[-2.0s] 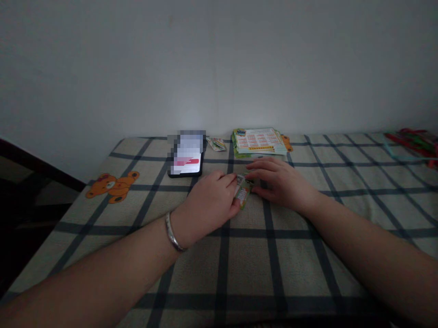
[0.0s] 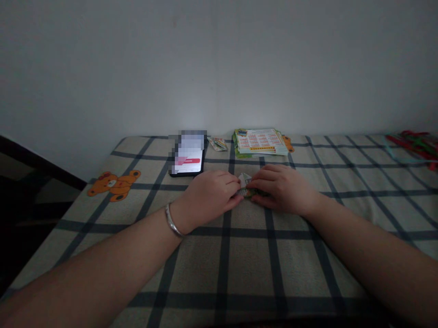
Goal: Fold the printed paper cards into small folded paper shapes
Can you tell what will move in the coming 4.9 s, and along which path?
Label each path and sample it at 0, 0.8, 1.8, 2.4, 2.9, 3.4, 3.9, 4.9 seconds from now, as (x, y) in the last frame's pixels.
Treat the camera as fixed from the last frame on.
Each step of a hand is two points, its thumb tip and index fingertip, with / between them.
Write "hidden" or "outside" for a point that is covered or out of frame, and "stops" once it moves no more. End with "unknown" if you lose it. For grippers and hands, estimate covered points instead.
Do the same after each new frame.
left hand: (242, 197)/(239, 189) (238, 191)/(234, 190) (237, 186)/(235, 186) (238, 185)/(236, 185) (238, 183)/(235, 184) (236, 184)/(234, 185) (238, 193)/(245, 191) (234, 195)/(240, 193)
right hand: (253, 199)/(249, 190) (252, 191)/(254, 194) (250, 187)/(252, 187) (252, 184)/(252, 180) (253, 183)/(250, 181) (252, 183)/(250, 179) (253, 181)/(249, 179) (261, 193)/(251, 195)

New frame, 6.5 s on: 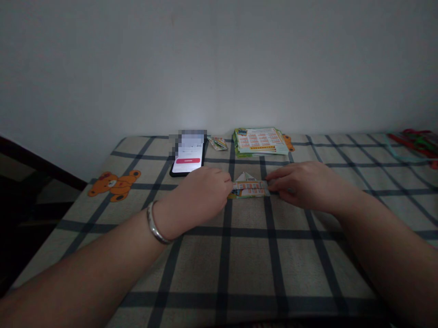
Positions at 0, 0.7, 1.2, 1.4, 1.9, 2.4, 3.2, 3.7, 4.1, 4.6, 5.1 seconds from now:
left hand: (226, 192)/(227, 193) (236, 191)/(242, 180) (237, 189)/(239, 185) (242, 188)/(243, 175) (236, 188)/(245, 166) (236, 182)/(246, 169) (235, 185)/(239, 186) (237, 191)/(236, 188) (236, 189)/(237, 191) (231, 182)/(235, 184) (245, 210)/(241, 191)
right hand: (280, 191)/(274, 195) (258, 188)/(258, 182) (261, 184)/(264, 187) (261, 186)/(261, 187) (261, 188)/(258, 182) (258, 187)/(260, 186) (261, 197)/(260, 193) (257, 197)/(256, 192) (266, 188)/(253, 184) (257, 197)/(248, 187) (256, 191)/(253, 186)

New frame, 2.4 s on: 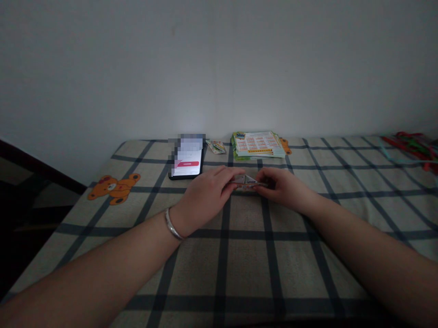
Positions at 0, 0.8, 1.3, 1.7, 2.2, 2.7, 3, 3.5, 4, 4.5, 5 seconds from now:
folded printed paper card: (246, 183) (245, 186) (244, 187) (244, 197) (239, 194) (243, 191) (243, 186) stops
left hand: (234, 184)/(244, 173) (233, 188)/(237, 189) (235, 193)/(234, 191) (233, 191)/(235, 194) (229, 184)/(233, 187) (243, 212)/(239, 193) (237, 199)/(236, 191) (239, 196)/(236, 195) (237, 192)/(235, 192) (238, 191)/(233, 191) (237, 190)/(232, 191)
right hand: (255, 189)/(258, 188) (258, 199)/(257, 195) (254, 199)/(254, 195) (263, 190)/(250, 187) (254, 199)/(246, 190) (253, 194)/(251, 188) (253, 199)/(250, 188) (254, 195)/(254, 194) (254, 192)/(255, 193) (253, 185)/(252, 189) (250, 187)/(253, 188)

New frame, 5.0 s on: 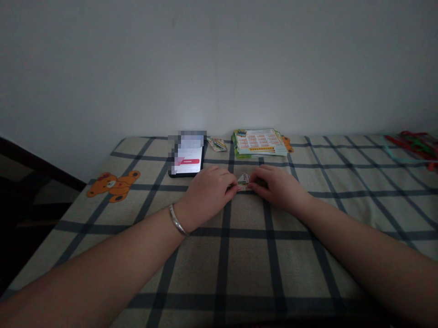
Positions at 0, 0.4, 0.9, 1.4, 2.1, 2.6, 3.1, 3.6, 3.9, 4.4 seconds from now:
left hand: (238, 188)/(233, 189) (237, 187)/(235, 187) (238, 191)/(235, 190) (239, 188)/(234, 188) (239, 185)/(236, 185) (236, 184)/(237, 183) (238, 187)/(241, 185) (239, 192)/(241, 193) (237, 193)/(239, 193) (238, 194)/(244, 191)

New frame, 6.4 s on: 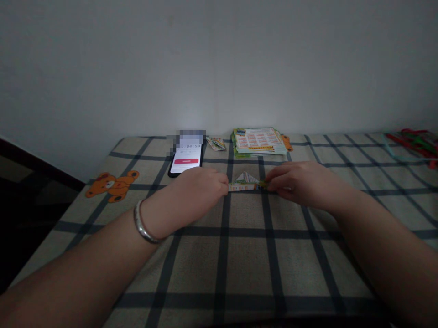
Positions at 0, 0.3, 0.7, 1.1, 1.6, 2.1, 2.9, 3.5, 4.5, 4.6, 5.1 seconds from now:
left hand: (219, 191)/(223, 195) (223, 192)/(223, 196) (229, 190)/(231, 189) (236, 193)/(243, 172) (237, 191)/(245, 181) (239, 197)/(245, 194) (237, 195)/(235, 196) (239, 195)/(238, 194) (239, 187)/(233, 190) (239, 188)/(233, 190) (239, 190)/(235, 193)
right hand: (280, 189)/(280, 197) (274, 185)/(274, 187) (261, 189)/(259, 183) (258, 189)/(255, 183) (259, 191)/(257, 189) (264, 192)/(258, 191) (254, 192)/(252, 193) (254, 190)/(251, 192) (254, 184)/(252, 184) (254, 185)/(252, 185) (253, 187)/(253, 189)

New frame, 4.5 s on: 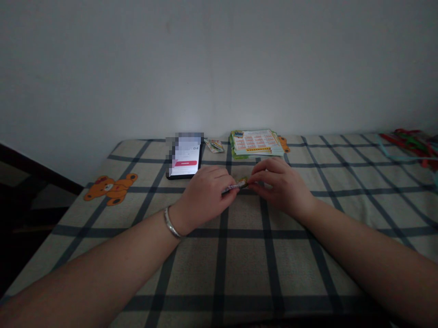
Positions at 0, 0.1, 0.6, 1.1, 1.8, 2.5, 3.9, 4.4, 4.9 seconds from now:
folded printed paper card: (239, 184) (239, 184) (242, 187) (243, 188) (244, 186) (243, 185) (244, 173) (245, 178) (239, 180)
left hand: (237, 189)/(231, 192) (237, 189)/(231, 192) (237, 191)/(233, 194) (239, 194)/(236, 194) (238, 191)/(236, 191) (233, 189)/(236, 188) (227, 181)/(229, 182) (229, 185)/(230, 188) (228, 186)/(236, 166)
right hand: (252, 185)/(250, 185) (251, 186)/(250, 186) (251, 189)/(250, 190) (253, 191)/(250, 192) (254, 186)/(254, 187) (255, 187)/(255, 188) (263, 176)/(261, 175) (261, 179)/(256, 175) (258, 182)/(254, 182)

